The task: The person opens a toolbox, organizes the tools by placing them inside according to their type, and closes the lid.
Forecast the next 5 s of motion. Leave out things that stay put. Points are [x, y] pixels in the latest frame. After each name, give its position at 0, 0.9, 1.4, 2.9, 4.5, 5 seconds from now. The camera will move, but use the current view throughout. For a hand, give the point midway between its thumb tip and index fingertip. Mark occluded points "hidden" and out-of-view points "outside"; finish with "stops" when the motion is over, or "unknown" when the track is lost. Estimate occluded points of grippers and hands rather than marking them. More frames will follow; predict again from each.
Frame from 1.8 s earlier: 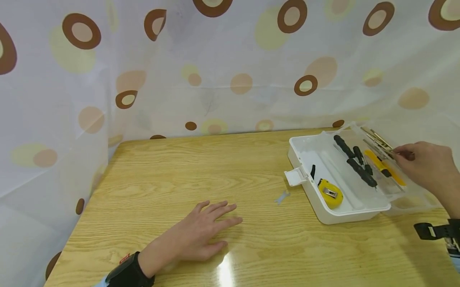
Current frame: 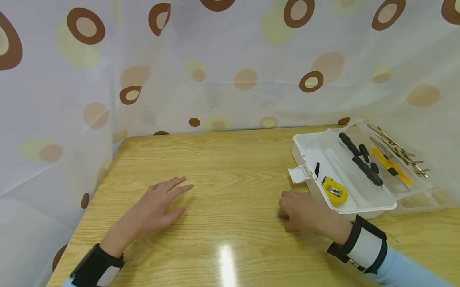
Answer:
small gray blade: [281, 216] [278, 214] hidden [358, 156] hidden [427, 161]
left hand: [197, 195] [199, 196] [199, 197] [218, 198] [226, 211] [226, 211]
right hand: [291, 217] [287, 215] [286, 216] [361, 159] unknown

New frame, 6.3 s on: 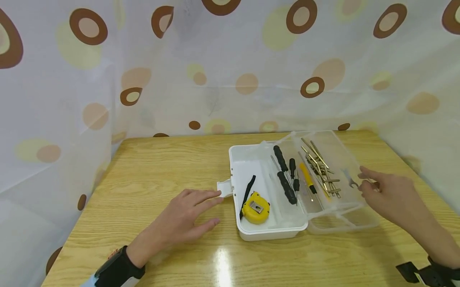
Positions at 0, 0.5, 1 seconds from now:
left hand: [228, 209] [244, 217] unknown

